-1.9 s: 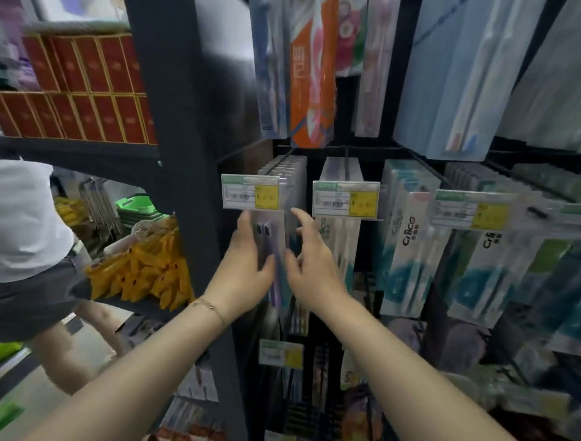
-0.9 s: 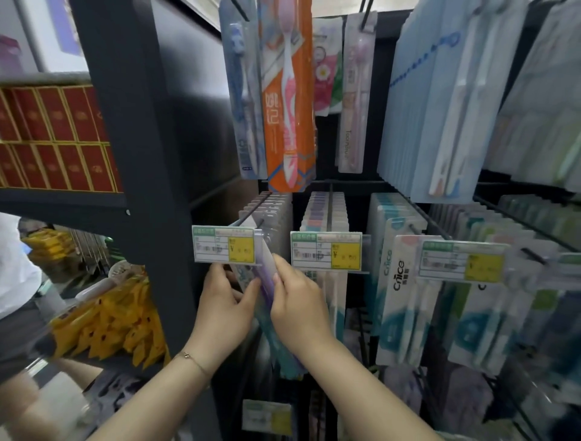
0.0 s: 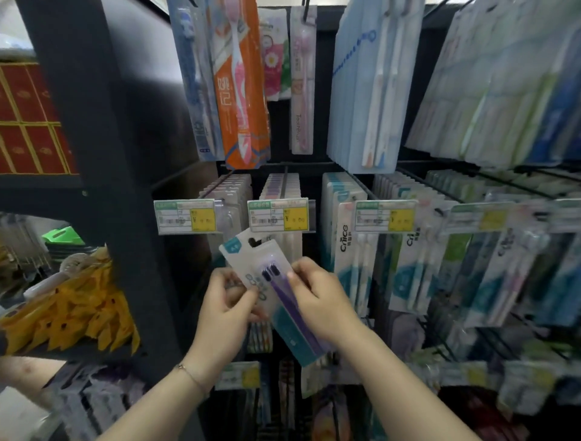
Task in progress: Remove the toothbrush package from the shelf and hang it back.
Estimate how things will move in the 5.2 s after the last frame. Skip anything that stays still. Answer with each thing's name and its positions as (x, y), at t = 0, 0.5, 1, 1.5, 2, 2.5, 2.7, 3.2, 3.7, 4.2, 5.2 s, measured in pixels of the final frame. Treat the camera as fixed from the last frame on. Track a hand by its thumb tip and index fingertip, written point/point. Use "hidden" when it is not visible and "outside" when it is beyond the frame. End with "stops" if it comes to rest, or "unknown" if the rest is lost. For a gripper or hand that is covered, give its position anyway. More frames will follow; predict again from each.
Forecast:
teal pack of purple toothbrushes: (277, 296) (361, 270) (375, 263) (391, 269) (366, 266) (365, 263) (361, 262) (355, 260) (356, 253) stops
white Cnice twin toothbrush pack: (352, 259) (352, 259) (352, 259) (352, 259) hidden hidden hidden (337, 241) (284, 289) (233, 297) (225, 257)
left hand: (255, 285)/(248, 278) (335, 258)/(344, 259) (349, 258)/(356, 256) (364, 251)/(372, 251) (332, 231)/(331, 217) (345, 234)/(353, 230) (339, 229)/(344, 229) (333, 240)/(333, 247) (266, 258)/(270, 265) (190, 264)/(200, 266) (220, 264)/(196, 237)
right hand: (287, 269)/(289, 282) (373, 244)/(368, 256) (386, 239)/(376, 246) (402, 240)/(393, 240) (378, 246)/(370, 251) (381, 239)/(369, 237) (380, 232)/(367, 231) (383, 235)/(371, 230) (357, 257)/(348, 255) (233, 271)/(237, 263) (259, 250)/(256, 246)

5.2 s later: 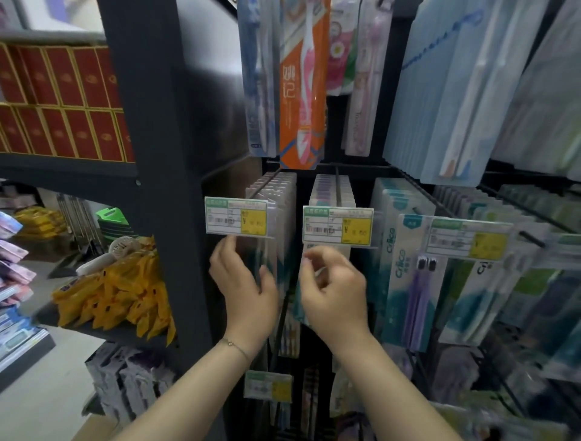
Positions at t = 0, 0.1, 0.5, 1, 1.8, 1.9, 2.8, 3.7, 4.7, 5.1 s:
teal pack of white toothbrushes: (318, 259) (316, 272) (328, 273) (333, 283) (379, 314) (399, 315) (430, 298) (411, 275) stops
white Cnice twin toothbrush pack: hidden hidden hidden (362, 282) (362, 282) (362, 282) (362, 282) (348, 274) (347, 288) (305, 299)
left hand: (260, 266)/(238, 236) (274, 269)/(261, 240) (314, 247)/(316, 236) (304, 250)/(308, 256) (352, 283)/(351, 289) (369, 278)/(369, 283) (406, 257)/(408, 260) (314, 251)/(310, 239) (325, 254)/(317, 263) (290, 282)/(296, 283)
right hand: (305, 257)/(301, 253) (330, 254)/(333, 250) (342, 245)/(343, 243) (336, 244)/(334, 236) (388, 275)/(389, 266) (407, 271)/(407, 262) (446, 262)/(441, 259) (342, 256)/(347, 233) (343, 245)/(334, 239) (308, 275)/(300, 244)

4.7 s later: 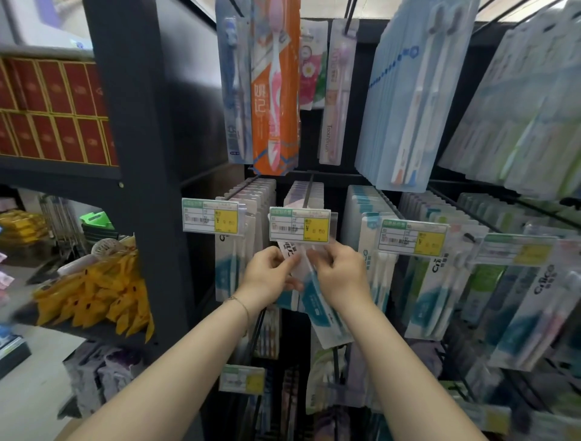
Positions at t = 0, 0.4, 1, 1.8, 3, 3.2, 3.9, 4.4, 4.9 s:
white Cnice twin toothbrush pack: (311, 282) (274, 292) (257, 272) (238, 256) stops
white Cnice twin toothbrush pack: (438, 286) (438, 286) (438, 286) (438, 286) (444, 281) (449, 290) (460, 289) (467, 295) (476, 295)
left hand: (298, 254)/(291, 263) (264, 280)/(271, 281) (236, 251)/(229, 252) (282, 289)/(284, 275) (433, 263)/(430, 265) (435, 262)/(430, 266) (436, 261)/(430, 266) (434, 261)/(430, 266) (446, 267)/(451, 272)
right hand: (314, 245)/(306, 240) (280, 272)/(274, 244) (256, 236)/(253, 248) (303, 261)/(300, 257) (447, 271)/(457, 258) (452, 270)/(463, 265) (459, 260)/(463, 263) (458, 260)/(465, 271) (467, 258)/(479, 248)

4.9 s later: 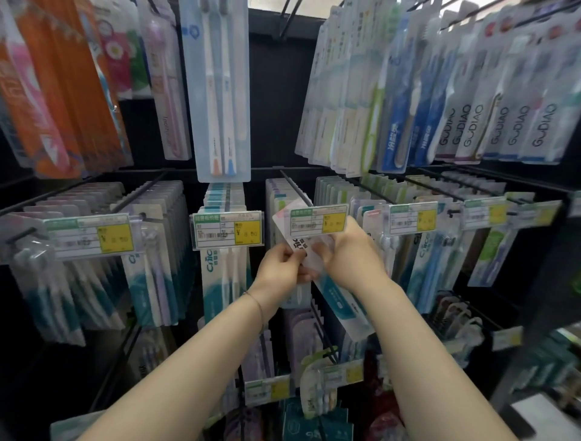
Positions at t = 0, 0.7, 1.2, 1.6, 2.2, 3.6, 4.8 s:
white Cnice twin toothbrush pack: (324, 271) (311, 266) (304, 284) (273, 304) (169, 320) (67, 298) (49, 299)
left hand: (301, 250)/(305, 253) (293, 248)/(294, 257) (285, 267)/(284, 276) (252, 288)/(251, 299) (142, 309)/(152, 304) (58, 299)/(14, 279) (273, 255)/(282, 250)
right hand: (314, 239)/(324, 227) (297, 246)/(302, 238) (290, 265)/(300, 246) (254, 296)/(269, 274) (146, 311)/(148, 272) (84, 284)/(87, 271) (297, 249)/(297, 251)

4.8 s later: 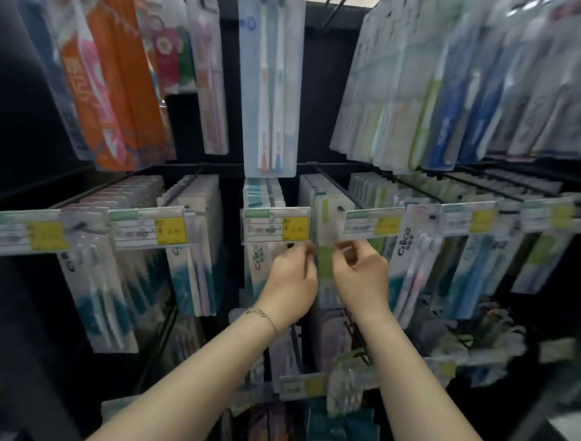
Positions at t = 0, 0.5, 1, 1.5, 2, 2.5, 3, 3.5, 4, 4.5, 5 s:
green and white toothbrush pack: (331, 255) (335, 260) (333, 263) (329, 285) (376, 308) (441, 306) (476, 276) (488, 271) (488, 268) (487, 267) (495, 269)
left hand: (311, 252)/(319, 247) (327, 245)/(322, 234) (321, 242)/(319, 247) (320, 270)/(320, 274) (374, 293)/(362, 307) (451, 285)/(438, 294) (481, 257)/(467, 264) (489, 252)/(484, 248) (485, 249)/(481, 246) (483, 246)/(485, 254) (468, 237)/(471, 235)
right hand: (335, 246)/(335, 248) (341, 243)/(338, 234) (350, 237)/(339, 240) (345, 267)/(336, 255) (397, 292)/(393, 282) (466, 285)/(463, 280) (497, 250)/(503, 248) (502, 241)/(513, 239) (502, 239)/(510, 238) (498, 238)/(499, 243) (505, 237)/(495, 239)

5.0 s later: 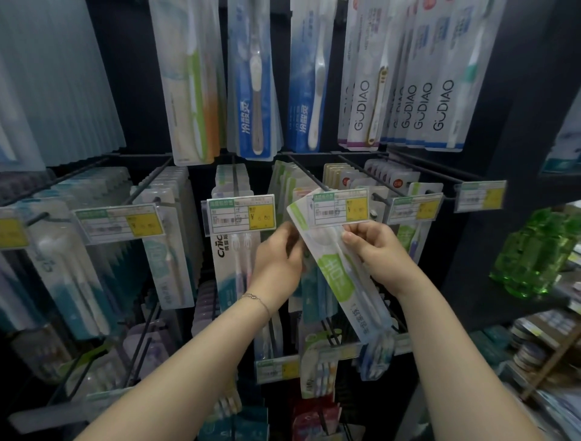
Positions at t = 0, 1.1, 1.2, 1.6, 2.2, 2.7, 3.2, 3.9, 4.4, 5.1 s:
green and white toothbrush pack: (340, 266) (344, 262) (341, 256) (316, 259) stops
teal pack of blue toothbrushes: (313, 277) (296, 300) (295, 304) (278, 306) (214, 327) (79, 320) (45, 301) (66, 286) (69, 277) (69, 277)
left hand: (302, 234)/(308, 231) (277, 275)/(272, 290) (275, 277)/(271, 290) (259, 275)/(256, 288) (188, 297)/(191, 305) (57, 319)/(63, 325) (21, 290)/(31, 292) (39, 276)/(30, 275) (100, 307)/(91, 308) (220, 263)/(214, 252)
right hand: (341, 232)/(335, 235) (345, 226)/(341, 227) (347, 223)/(345, 226) (344, 244)/(346, 240) (217, 302)/(216, 298) (69, 303)/(63, 294) (29, 276)/(30, 265) (74, 263)/(92, 257) (128, 290)/(146, 283) (252, 263)/(269, 244)

